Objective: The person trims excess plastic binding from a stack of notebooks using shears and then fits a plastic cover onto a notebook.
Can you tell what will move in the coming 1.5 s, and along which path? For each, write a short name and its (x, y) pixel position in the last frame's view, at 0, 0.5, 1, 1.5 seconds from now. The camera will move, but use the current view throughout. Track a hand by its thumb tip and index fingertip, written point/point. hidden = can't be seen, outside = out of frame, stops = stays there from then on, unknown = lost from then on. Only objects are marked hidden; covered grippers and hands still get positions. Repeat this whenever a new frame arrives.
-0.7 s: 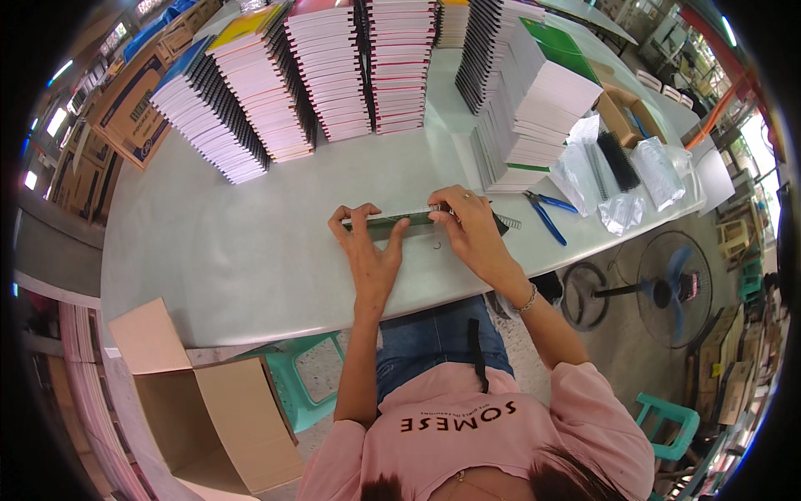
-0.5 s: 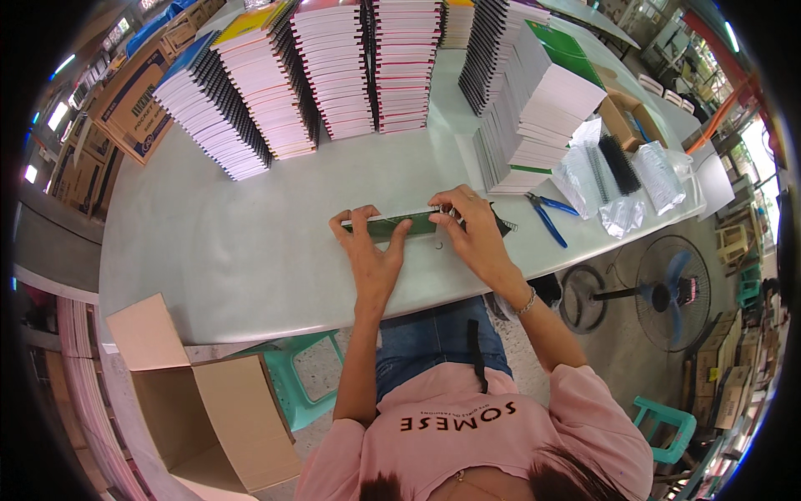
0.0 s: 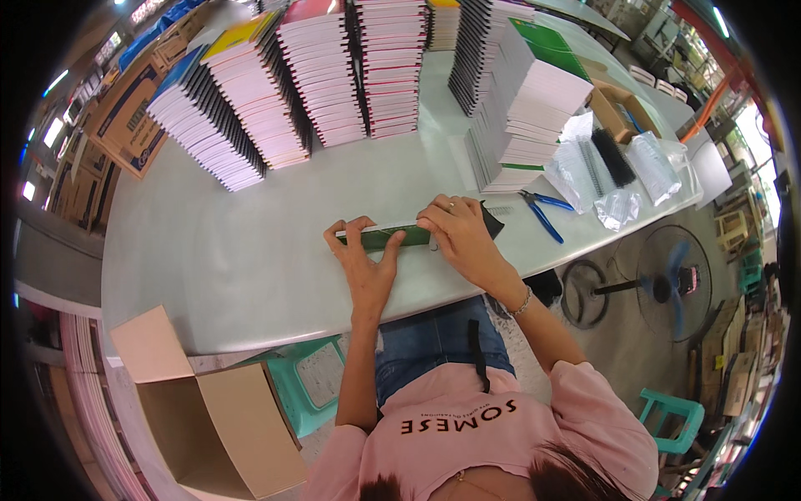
small green notebook: (386, 237) (360, 218) (339, 205) (359, 210)
spiral binding coil: (442, 210) (420, 203) (400, 189) (426, 188)
black rounded pad: (489, 223) (475, 230) stops
left hand: (400, 235)/(369, 222) (356, 215)/(326, 208) (331, 193)/(307, 181) (499, 305)/(509, 304)
right hand: (423, 226)/(423, 224) (485, 209)/(477, 210) (581, 232)/(605, 231) (562, 226)/(598, 237)

